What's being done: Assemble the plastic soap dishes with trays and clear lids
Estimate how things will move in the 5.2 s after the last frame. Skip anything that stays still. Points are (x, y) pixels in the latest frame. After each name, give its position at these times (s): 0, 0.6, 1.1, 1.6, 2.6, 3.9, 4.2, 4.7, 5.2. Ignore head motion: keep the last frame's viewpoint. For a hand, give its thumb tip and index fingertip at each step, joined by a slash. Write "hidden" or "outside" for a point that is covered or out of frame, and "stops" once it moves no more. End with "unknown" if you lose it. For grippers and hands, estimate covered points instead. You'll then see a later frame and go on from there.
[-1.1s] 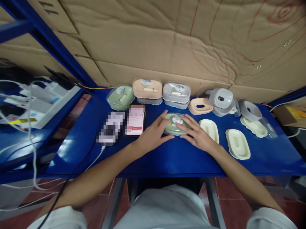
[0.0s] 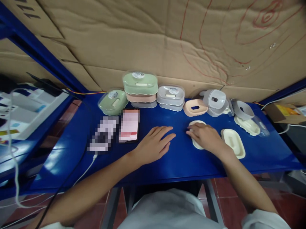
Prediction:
peach soap dish insert: (196, 107) (190, 113) (172, 123) (171, 127) (173, 128) (179, 88) (175, 88) stops
cream soap tray: (198, 134) (167, 129) (170, 135) hidden hidden hidden hidden hidden hidden
clear lid with sticker: (203, 95) (203, 95) (203, 95) (203, 95) (177, 125) (180, 84) (176, 85) stops
cream soap tray: (233, 142) (233, 142) (233, 142) (233, 142) (233, 142) hidden hidden (210, 137) (174, 134)
gray soap dish insert: (216, 99) (216, 99) (216, 99) (216, 99) (216, 99) (216, 99) (216, 99) (216, 99) (195, 114)
left hand: (168, 142)/(174, 136) (161, 138)/(168, 127) (163, 136)/(168, 130) (164, 136)/(166, 132) (166, 137)/(171, 121) (164, 132)/(163, 118) (162, 131)/(165, 122) (171, 148)/(180, 140) (168, 144)/(172, 131)
right hand: (188, 132)/(188, 129) (190, 121)/(188, 117) (175, 138)/(164, 132) (192, 102)/(199, 95) (191, 117)/(187, 115) (180, 104)/(181, 82) (184, 95)/(185, 76) (208, 151)/(207, 141) (194, 122)/(191, 116)

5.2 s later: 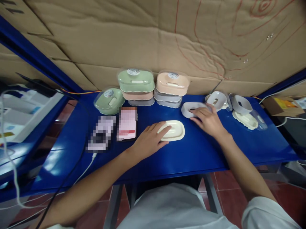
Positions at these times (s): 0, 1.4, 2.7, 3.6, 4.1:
gray soap dish insert: (193, 110) (171, 125) (168, 126) (196, 102) (196, 102)
clear lid with sticker: (228, 102) (230, 100) (169, 123) (197, 100) (197, 100)
gray soap dish insert: (216, 101) (216, 101) (216, 101) (223, 104) (181, 124)
left hand: (166, 141)/(171, 128) (166, 135)/(167, 128) (164, 135)/(163, 117) (165, 136)/(168, 129) (169, 145)/(178, 134)
right hand: (192, 118)/(189, 112) (224, 102)/(230, 99) (179, 136)/(173, 126) (216, 111)/(221, 108) (206, 120)/(201, 115)

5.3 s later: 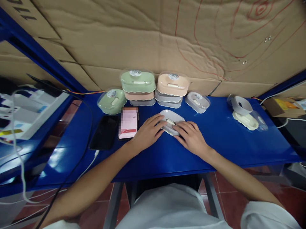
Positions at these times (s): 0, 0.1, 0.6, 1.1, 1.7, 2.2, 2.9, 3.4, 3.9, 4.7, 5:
gray soap dish insert: (171, 122) (171, 123) (175, 131) (174, 131) (172, 128) (168, 125) (155, 113) stops
cream soap tray: (169, 123) (170, 124) (174, 132) (174, 132) hidden hidden hidden hidden hidden hidden hidden
clear lid with sticker: (231, 101) (231, 101) (233, 101) (212, 108) (173, 120) (168, 122) (155, 111) stops
gray soap dish insert: (241, 106) (241, 106) (241, 106) (230, 113) (213, 125) (213, 125) (202, 123) (178, 127) (178, 126) (176, 121) (182, 123)
cream soap tray: (246, 120) (246, 120) (246, 120) (246, 120) (246, 120) (246, 120) (246, 120) (236, 115) (215, 111) (189, 127) (183, 131)
clear lid with sticker: (260, 121) (260, 121) (260, 121) (260, 121) (260, 121) (260, 121) (260, 121) (260, 121) (265, 126) (238, 139) (238, 139)
left hand: (163, 129)/(167, 124) (161, 130)/(166, 126) (168, 144)/(173, 139) (168, 143)/(173, 138) (165, 136)/(171, 126) (166, 135)/(167, 129) (164, 133)/(170, 127) (168, 140)/(170, 136) (167, 139)/(170, 136) (168, 136)/(169, 132) (172, 132)/(175, 130)
right hand: (176, 136)/(171, 128) (177, 137)/(170, 129) (225, 98)/(228, 95) unknown

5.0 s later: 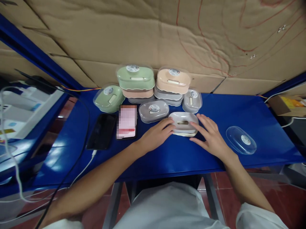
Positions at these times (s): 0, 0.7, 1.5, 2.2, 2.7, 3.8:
gray soap dish insert: (183, 123) (182, 132) (181, 134) (180, 135) (176, 135) (209, 104)
cream soap tray: (184, 132) (181, 134) (179, 137) (179, 137) hidden hidden
clear lid with sticker: (241, 140) (241, 140) (241, 140) (205, 134) (177, 133) (210, 101)
left hand: (173, 132)/(175, 130) (171, 139)/(172, 139) (170, 142)/(172, 143) (170, 142)/(173, 127) (171, 143)/(174, 124) (151, 114)/(150, 104)
right hand: (192, 138)/(191, 124) (190, 145)/(185, 134) (186, 147)/(181, 138) (204, 144)/(206, 129) (178, 146)/(176, 130) (205, 104)/(213, 95)

